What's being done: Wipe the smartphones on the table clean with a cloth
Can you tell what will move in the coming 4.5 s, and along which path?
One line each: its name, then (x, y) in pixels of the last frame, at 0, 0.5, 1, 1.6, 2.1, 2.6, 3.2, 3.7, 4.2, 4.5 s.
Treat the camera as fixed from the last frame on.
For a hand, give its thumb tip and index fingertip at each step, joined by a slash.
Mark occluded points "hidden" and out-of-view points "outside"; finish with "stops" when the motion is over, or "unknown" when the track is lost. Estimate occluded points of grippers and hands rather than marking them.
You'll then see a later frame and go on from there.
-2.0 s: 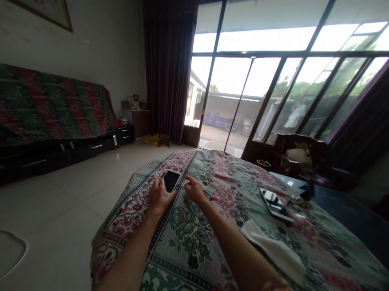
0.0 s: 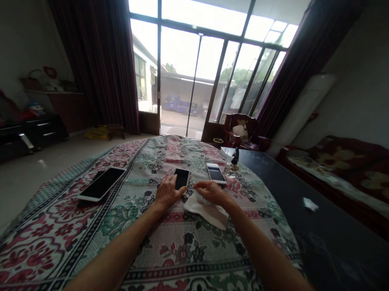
white wiping cloth: (205, 209) (194, 209) (193, 208) (189, 182) (179, 183) (179, 167) (176, 183) (177, 168) (175, 181) (176, 180)
left hand: (184, 187)/(178, 176) (167, 182)/(171, 178) (175, 192)/(173, 183) (178, 193)/(175, 184) (177, 193)/(175, 183) (178, 193)/(177, 185) (177, 192)/(176, 184) (178, 192)/(177, 185) (178, 192)/(175, 185) (172, 191)/(175, 185)
right hand: (198, 189)/(192, 190) (194, 215)/(186, 211) (195, 209)/(187, 209) (189, 184)/(186, 184) (179, 187)/(175, 190) (181, 170)/(178, 173) (182, 192)/(173, 193) (182, 172)/(174, 170) (183, 189)/(170, 187) (183, 188)/(170, 188)

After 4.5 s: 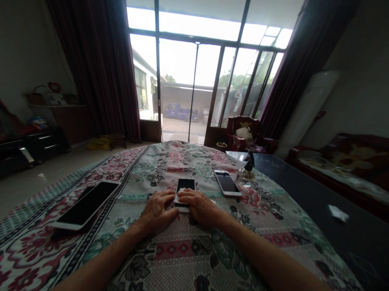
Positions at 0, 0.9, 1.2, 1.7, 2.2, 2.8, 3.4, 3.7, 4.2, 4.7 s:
white wiping cloth: (180, 195) (184, 178) (187, 185) (183, 197) hidden hidden (188, 179) (192, 179) (185, 182) (178, 185)
left hand: (175, 209)/(179, 200) (176, 208)/(177, 195) (177, 208)/(177, 196) (177, 208)/(177, 196) (177, 207)/(178, 197) (174, 207)/(179, 199) (173, 203)/(177, 198) (171, 198)/(173, 196) (177, 208)/(172, 191) (176, 207)/(168, 193)
right hand: (189, 204)/(173, 205) (192, 184)/(180, 181) (193, 189)/(184, 191) (190, 199)/(181, 203) (188, 183)/(179, 179) (183, 198)/(179, 205) (189, 182)/(185, 184) (194, 181)/(192, 184) (194, 183)/(192, 186) (179, 191)/(175, 190)

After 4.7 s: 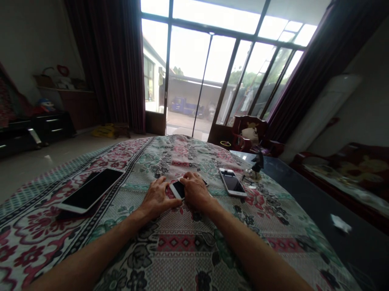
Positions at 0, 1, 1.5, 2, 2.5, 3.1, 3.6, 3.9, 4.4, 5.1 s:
white smartphone with black screen: (185, 188) (191, 184) (193, 184) (189, 186) (188, 185) (185, 185) (187, 186) (186, 185) (181, 187) (188, 184)
white wiping cloth: (182, 179) (171, 189) (174, 186) (176, 179) (210, 190) (185, 188) (216, 209) (206, 210) (183, 181) (174, 185)
left hand: (179, 201)/(172, 186) (176, 197)/(173, 189) (177, 198)/(174, 186) (176, 198)/(173, 183) (176, 198)/(174, 184) (175, 197)/(173, 180) (178, 196)/(173, 178) (177, 196)/(172, 181) (174, 197)/(170, 183) (174, 196)/(169, 182)
right hand: (183, 186)/(179, 184) (175, 192)/(168, 193) (180, 190)/(173, 193) (179, 187)/(173, 183) (186, 191)/(176, 194) (190, 190)/(180, 192) (207, 189)/(203, 189) (199, 190)/(196, 189) (187, 184)/(180, 184) (176, 197)/(174, 190)

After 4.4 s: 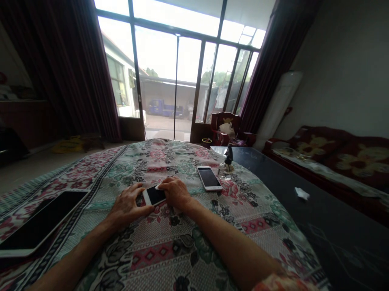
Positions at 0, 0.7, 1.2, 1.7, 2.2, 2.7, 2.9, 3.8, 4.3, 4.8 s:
white smartphone with black screen: (159, 193) (166, 188) (159, 193) (166, 188) (160, 193) (159, 193) (160, 192) (161, 192) (165, 189) (159, 192)
white wiping cloth: (160, 187) (149, 193) (168, 179) (153, 190) (172, 181) (163, 186) (170, 181) (173, 178) (143, 196) (167, 181)
right hand: (164, 189)/(157, 190) (152, 205)/(150, 199) (172, 185)/(166, 185) (152, 205)/(151, 200) (174, 187)/(171, 190) (166, 193)/(162, 193) (174, 187)/(170, 189) (176, 185)/(169, 185) (150, 208)/(143, 205) (169, 191)/(163, 188)

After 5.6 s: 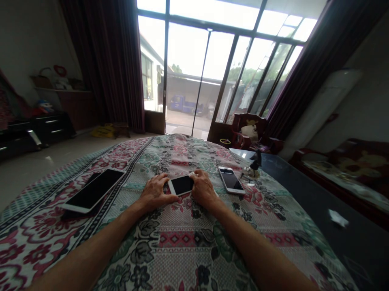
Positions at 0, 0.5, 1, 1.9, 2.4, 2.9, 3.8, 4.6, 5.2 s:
white wiping cloth: (192, 175) (177, 181) (181, 179) (194, 173) (201, 183) (202, 185) (202, 186) (191, 178) (194, 181)
right hand: (194, 182)/(188, 179) (185, 189)/(175, 188) (186, 188)/(178, 185) (200, 179)/(192, 177) (206, 192)/(197, 183) (208, 195)/(198, 185) (209, 197)/(199, 187) (200, 185)/(188, 179) (204, 187)/(191, 182)

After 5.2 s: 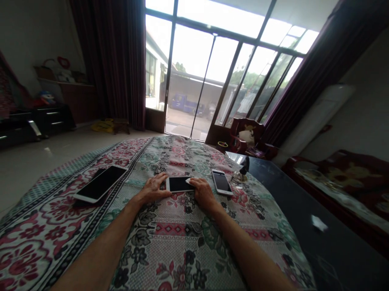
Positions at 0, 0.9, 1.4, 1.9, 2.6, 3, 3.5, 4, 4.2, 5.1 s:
white wiping cloth: (189, 181) (186, 179) (177, 187) (177, 179) (187, 179) (185, 177) (166, 184) (194, 177) (186, 178) (192, 176)
left hand: (170, 192)/(169, 177) (170, 193)/(169, 178) (169, 194)/(168, 178) (165, 190)/(170, 182) (162, 186)/(169, 181) (162, 186)/(168, 182) (162, 184)/(167, 183) (168, 189)/(168, 182) stops
right hand: (197, 188)/(186, 182) (192, 185)/(182, 181) (177, 196)/(169, 192) (182, 186)/(175, 181) (190, 186)/(184, 181) (186, 182)/(182, 179) (168, 190)/(164, 187) (195, 182)/(192, 178) (187, 184)/(185, 178) (192, 180)/(190, 178)

